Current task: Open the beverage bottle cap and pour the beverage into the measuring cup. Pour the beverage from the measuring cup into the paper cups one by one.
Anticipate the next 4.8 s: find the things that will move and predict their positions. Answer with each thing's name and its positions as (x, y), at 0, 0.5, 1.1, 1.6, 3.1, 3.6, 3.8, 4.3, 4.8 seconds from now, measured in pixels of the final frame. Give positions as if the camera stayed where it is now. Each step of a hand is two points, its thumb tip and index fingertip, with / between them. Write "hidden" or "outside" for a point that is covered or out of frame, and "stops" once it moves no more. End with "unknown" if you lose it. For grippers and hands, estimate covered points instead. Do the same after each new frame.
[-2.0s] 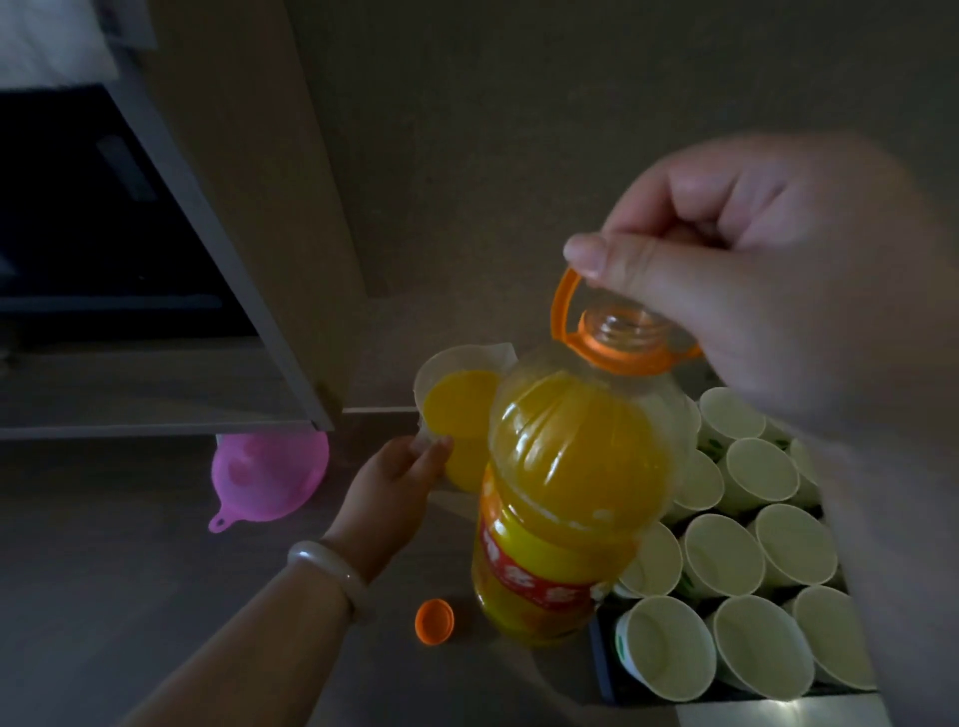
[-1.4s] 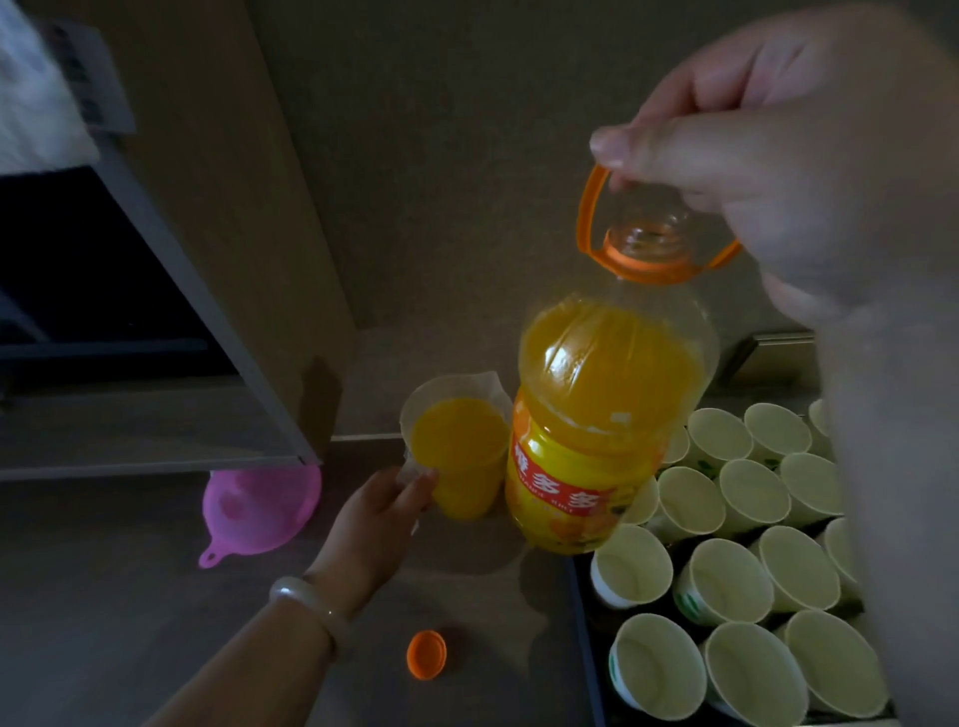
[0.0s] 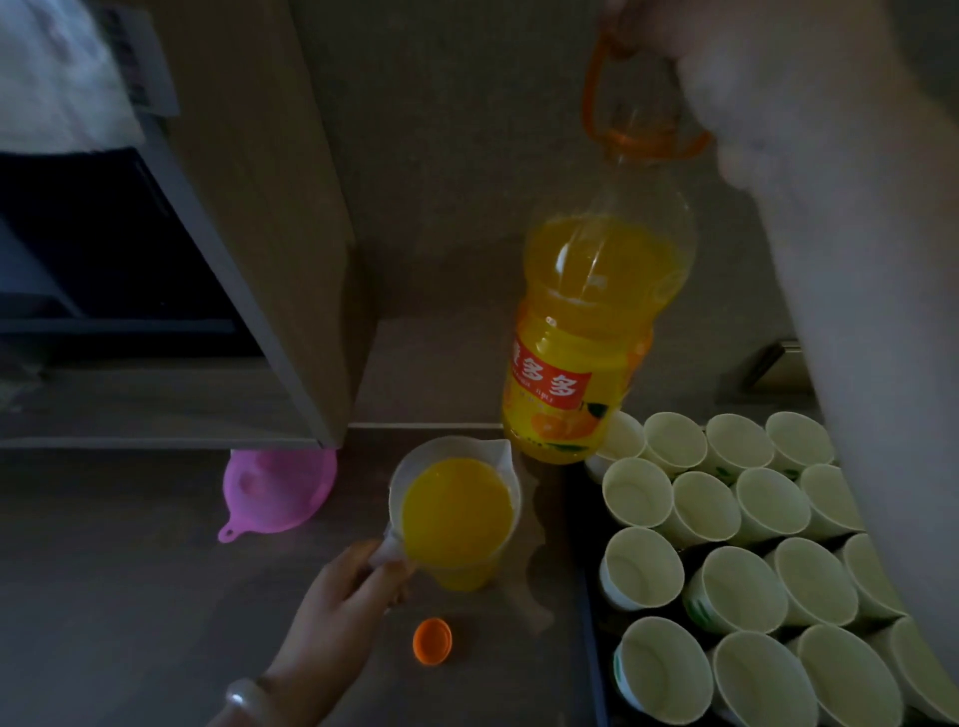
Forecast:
orange juice bottle: hidden hidden (518, 378) (490, 396) (481, 403) stops
clear plastic measuring cup: hidden hidden (501, 534) (512, 531) (540, 545) (546, 544) (559, 554) (619, 541) (713, 484)

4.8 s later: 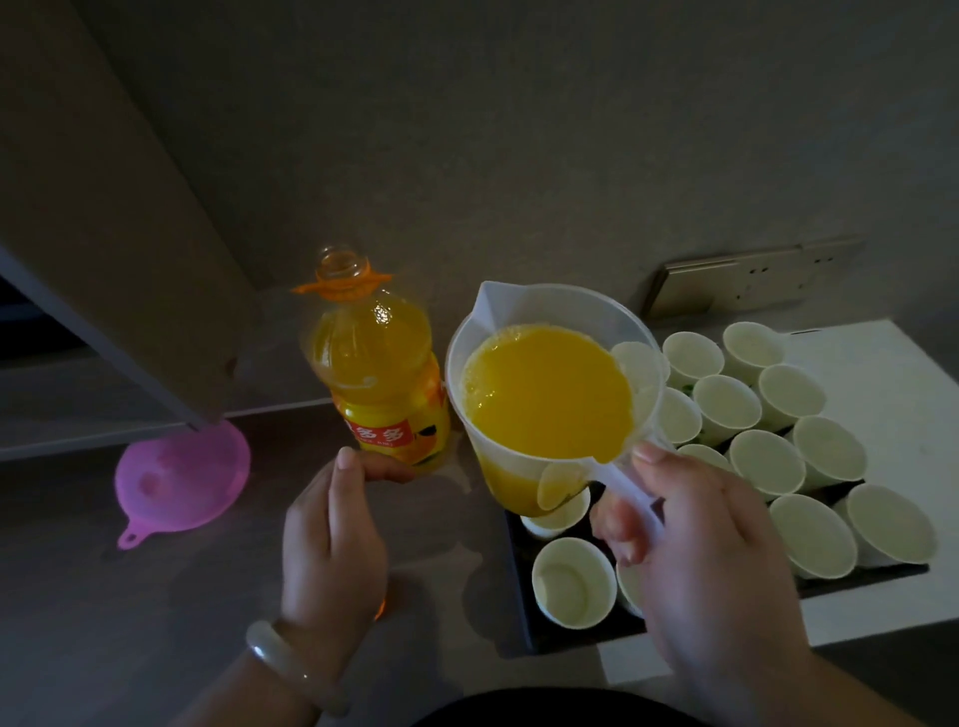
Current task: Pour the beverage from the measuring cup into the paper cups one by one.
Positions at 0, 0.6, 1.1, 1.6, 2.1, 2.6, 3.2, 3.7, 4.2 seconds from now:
clear plastic measuring cup: (551, 396) (659, 282) (685, 275) (707, 268) (699, 275) (687, 277) (692, 286) (692, 294) (674, 293)
left hand: (339, 456)/(409, 476) (524, 397)/(515, 368) (556, 371)/(511, 356) (548, 375)/(531, 386) (554, 368)/(531, 362) (577, 430)/(531, 379) (565, 446)/(536, 382) (574, 435)/(526, 384) (548, 376)/(527, 382)
right hand: (634, 455)/(618, 549) (748, 303)/(762, 352) unknown

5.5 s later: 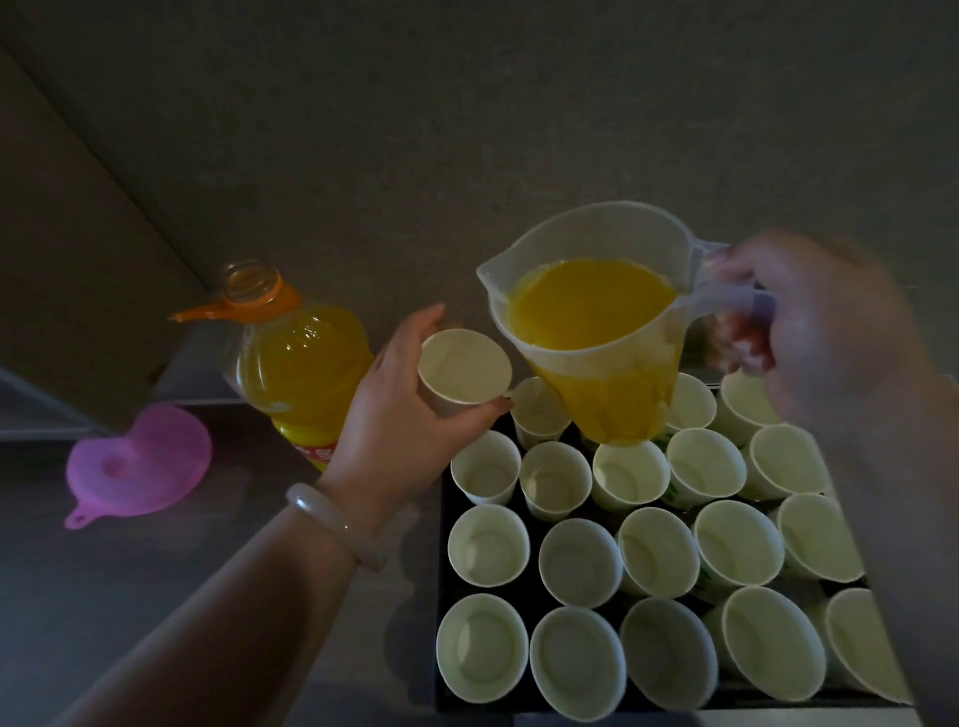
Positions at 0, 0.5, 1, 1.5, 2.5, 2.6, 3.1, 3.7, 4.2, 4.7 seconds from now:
clear plastic measuring cup: (596, 318) (589, 322) (583, 326) (579, 328) (583, 329) (582, 329) (579, 328) (601, 318) (622, 322) (622, 323)
white paper cup: (465, 373) (463, 349) (462, 350) (461, 352) (459, 347) (457, 347) (459, 348) (462, 354) (480, 376) (490, 392)
left hand: (507, 406)/(440, 302) (513, 388)/(448, 281) (504, 395)/(452, 289) (506, 396)/(456, 295) (510, 390)/(463, 292) (510, 389)/(463, 292) (509, 391)/(461, 294) (501, 380)/(450, 302) (504, 412)/(482, 347) (482, 429)/(501, 366)
right hand: (707, 255)/(697, 310) (689, 244)/(704, 296) (649, 247)/(682, 293) (636, 244)/(664, 292) (647, 249)/(669, 288) (644, 251)/(667, 287) (648, 247)/(671, 289) (722, 278)/(722, 335) (743, 296)/(734, 349) (741, 300)/(726, 344)

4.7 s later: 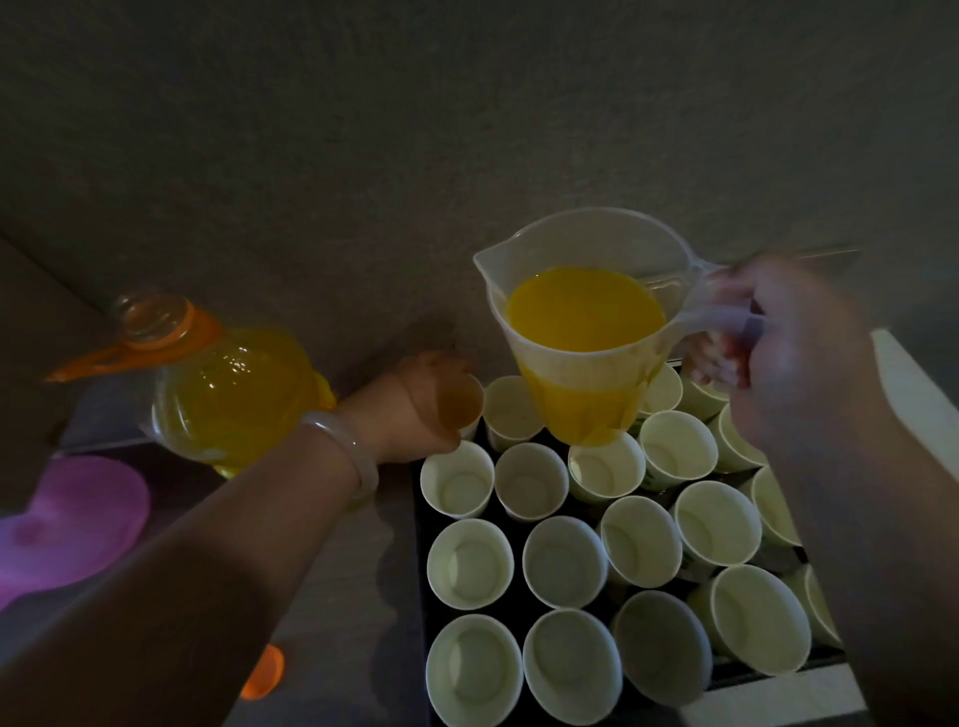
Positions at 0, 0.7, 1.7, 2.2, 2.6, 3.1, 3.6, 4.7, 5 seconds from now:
clear plastic measuring cup: (589, 322) (588, 327) (587, 338) (599, 342) (613, 331) (619, 322) (633, 316) (599, 335) (612, 337)
white paper cup: (454, 405) (451, 412) (446, 423) (446, 423) (446, 423) (446, 423) hidden hidden hidden
white paper cup: (512, 409) (512, 409) (512, 409) (512, 409) (512, 409) (520, 405) (517, 373) (482, 364) (487, 364)
left hand: (449, 439)/(462, 369) (457, 445)/(471, 381) (498, 499)/(443, 439) (499, 502)/(448, 438) (528, 408)/(481, 372) (546, 426)/(505, 381) (551, 398)/(521, 362) (513, 403)/(448, 295) (514, 405)/(461, 295)
right hand: (710, 288)/(702, 339) (702, 286)/(704, 348) (700, 293)/(706, 359) (712, 304)/(713, 360) (730, 291)/(725, 351) (735, 283)/(727, 337) (752, 275)/(751, 330) (693, 263)/(697, 296) (682, 256)/(692, 302)

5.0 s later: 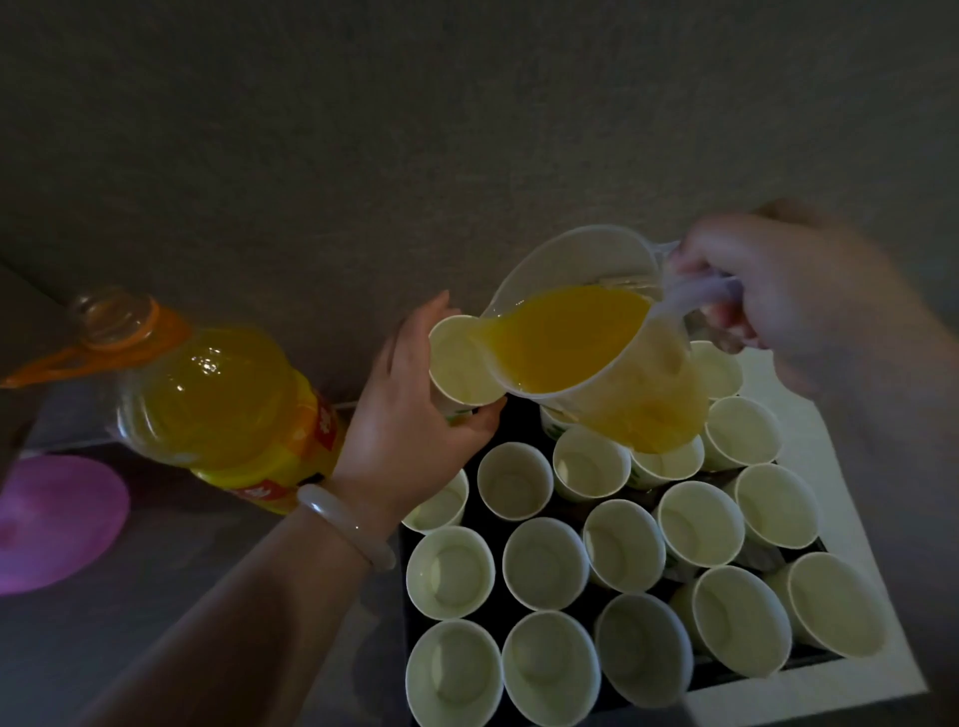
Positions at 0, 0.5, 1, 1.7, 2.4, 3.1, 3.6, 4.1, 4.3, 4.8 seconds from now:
clear plastic measuring cup: (593, 339) (587, 351) (586, 356) (592, 359) (598, 365) (597, 360) (637, 320) (673, 304) stops
white paper cup: (469, 364) (466, 372) (464, 374) (466, 377) (469, 378) (465, 376) (490, 352) (519, 371) (523, 377) (514, 396)
left hand: (497, 406)/(443, 293) (498, 413)/(446, 302) (493, 417)/(441, 302) (500, 421)/(445, 306) (500, 420)/(454, 311) (501, 407)/(445, 306) (526, 377)/(465, 271) (542, 408)/(517, 325) (546, 414)/(523, 327) (537, 416)/(523, 354)
right hand: (665, 257)/(675, 304) (639, 266)/(654, 316) (629, 272)/(652, 323) (629, 268)/(662, 325) (628, 270)/(655, 323) (676, 277)/(683, 330) (768, 257)/(781, 322) (797, 259)/(805, 307) (791, 259)/(796, 301) (782, 259)/(797, 306)

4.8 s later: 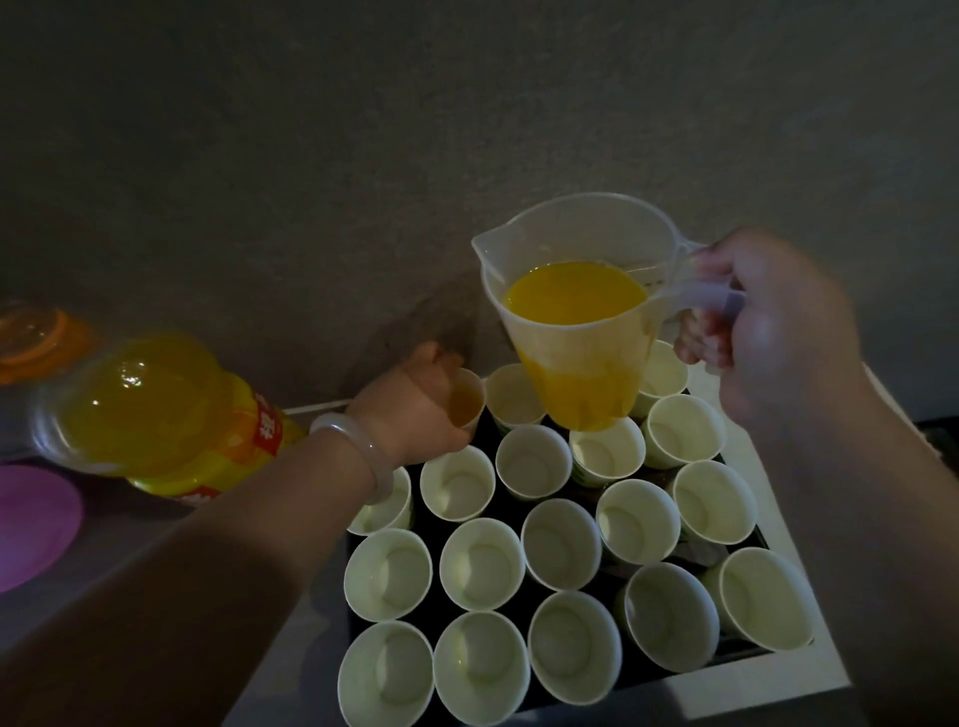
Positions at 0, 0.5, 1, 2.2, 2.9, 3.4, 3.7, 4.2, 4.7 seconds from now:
clear plastic measuring cup: (578, 307) (582, 308) (608, 305) (628, 280) (568, 325) (566, 331) (565, 332) (565, 336) (572, 336)
white paper cup: (514, 396) (514, 396) (514, 396) (501, 361) (449, 347) (447, 354) stops
left hand: (476, 418)/(466, 356) (470, 430)/(460, 364) (512, 422)/(528, 355) (513, 389)/(502, 316) (476, 374)/(440, 265) (465, 383)/(439, 291) (465, 387)/(439, 293) (471, 393)/(444, 292) (473, 395)/(446, 291)
right hand: (688, 261)/(687, 309) (690, 266)/(686, 307) (717, 262)/(715, 310) (750, 232)/(754, 284) (625, 248)/(641, 281) (587, 235)/(596, 284) (581, 236)/(569, 271) (573, 232)/(569, 267) (591, 222)/(615, 274)

